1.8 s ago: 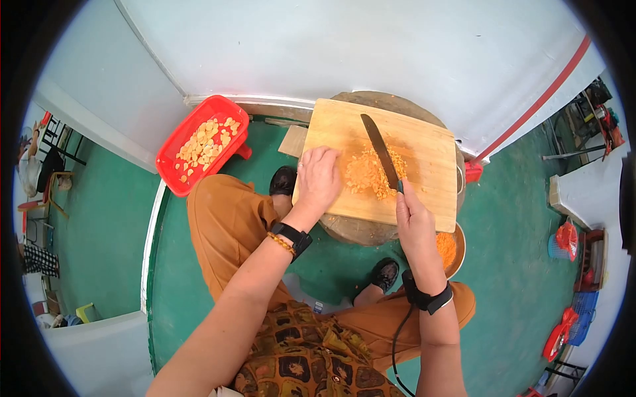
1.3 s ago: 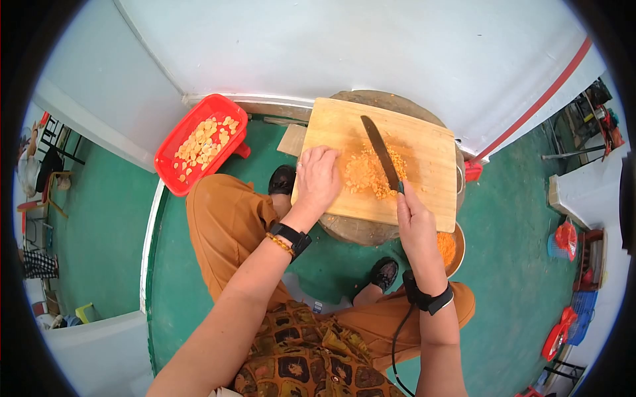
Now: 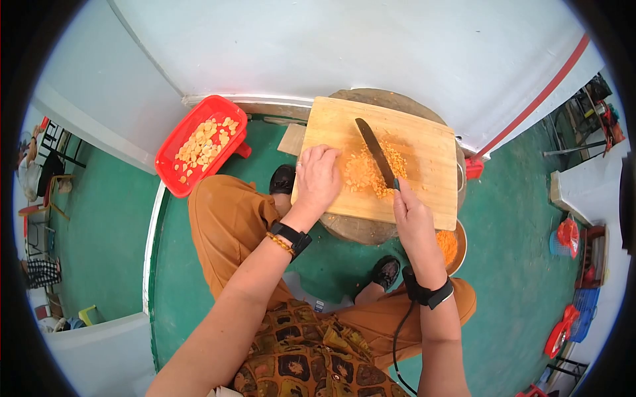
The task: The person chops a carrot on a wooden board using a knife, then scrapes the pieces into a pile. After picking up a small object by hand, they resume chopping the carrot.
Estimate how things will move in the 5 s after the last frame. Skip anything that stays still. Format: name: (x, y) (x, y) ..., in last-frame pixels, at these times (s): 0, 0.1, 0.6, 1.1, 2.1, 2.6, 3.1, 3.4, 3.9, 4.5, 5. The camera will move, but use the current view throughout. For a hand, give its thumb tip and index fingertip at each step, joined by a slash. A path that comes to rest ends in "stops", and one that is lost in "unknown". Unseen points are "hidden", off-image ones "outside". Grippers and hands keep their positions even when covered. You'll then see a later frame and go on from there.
black kitchen knife: (378, 155) (381, 153) (380, 155) (378, 156) (374, 158) (378, 157) (384, 151) (382, 151) (387, 143) (383, 143) (377, 149)

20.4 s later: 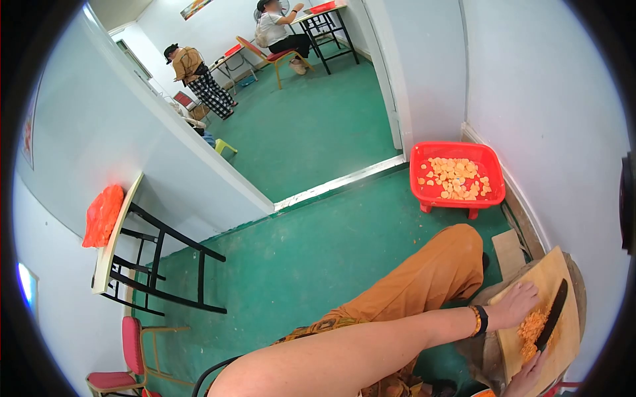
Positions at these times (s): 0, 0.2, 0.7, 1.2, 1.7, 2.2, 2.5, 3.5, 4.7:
right hand: (538, 352)/(548, 343) (539, 353)/(547, 343) (536, 356)/(544, 347) (535, 362)/(545, 353) stops

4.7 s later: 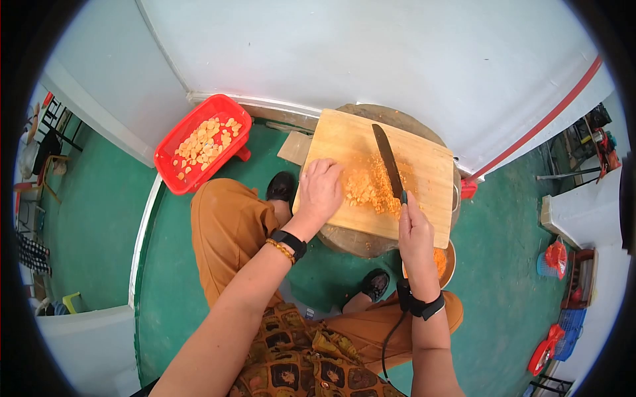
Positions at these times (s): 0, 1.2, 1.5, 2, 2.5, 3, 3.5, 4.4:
black kitchen knife: (391, 164) (391, 169) (395, 169) (400, 170) (374, 176) (388, 166) (390, 167) (381, 164)
right hand: (403, 210)/(406, 194) (405, 211)/(408, 196) (409, 210)/(412, 195) (413, 210)/(416, 197) (391, 227)/(396, 208) (401, 215)/(405, 196) (401, 214)/(406, 196) (395, 204)/(398, 191)

